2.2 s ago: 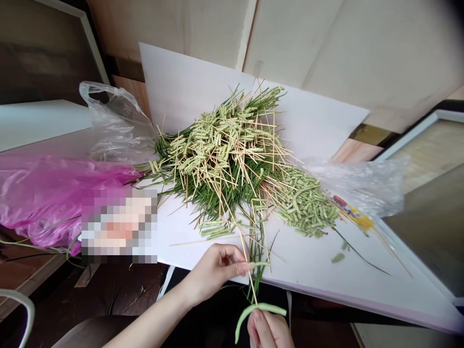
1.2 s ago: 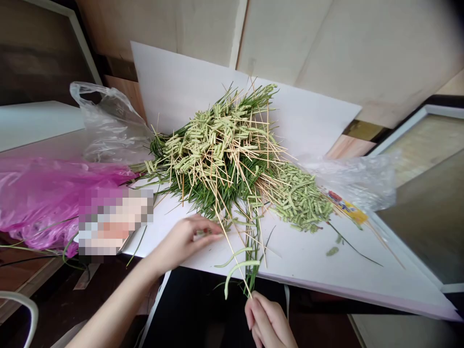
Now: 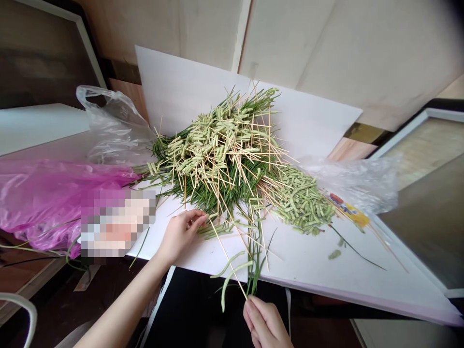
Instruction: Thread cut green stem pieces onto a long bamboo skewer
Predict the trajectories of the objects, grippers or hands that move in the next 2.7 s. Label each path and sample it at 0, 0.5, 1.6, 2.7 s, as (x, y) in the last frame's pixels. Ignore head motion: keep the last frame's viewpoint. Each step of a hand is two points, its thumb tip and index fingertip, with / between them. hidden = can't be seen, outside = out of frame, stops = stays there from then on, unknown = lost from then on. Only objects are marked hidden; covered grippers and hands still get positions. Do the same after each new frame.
long bamboo skewer: (228, 259) (230, 259) (244, 255) (230, 257)
long curved green stem piece: (233, 272) (235, 272) (245, 264) (235, 272)
thin green stem piece: (229, 262) (230, 263) (246, 249) (232, 263)
short green stem piece: (209, 218) (212, 218) (237, 255) (230, 259)
left hand: (208, 215)/(208, 219) (208, 219)/(210, 223) (238, 252)/(239, 253) (209, 216)/(208, 216)
right hand: (247, 299)/(249, 330) (248, 297)/(251, 328) (257, 289)/(257, 317) (250, 296)/(255, 328)

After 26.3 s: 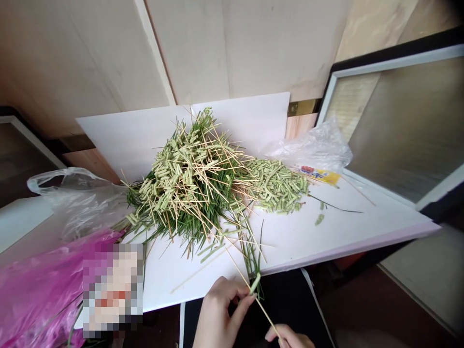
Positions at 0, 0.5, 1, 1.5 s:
small cut green stem piece: (209, 255) (209, 255) (214, 249) (205, 239)
left hand: (252, 294)/(249, 301) (207, 251)/(208, 250) (209, 256)/(205, 257) (205, 244)/(205, 245)

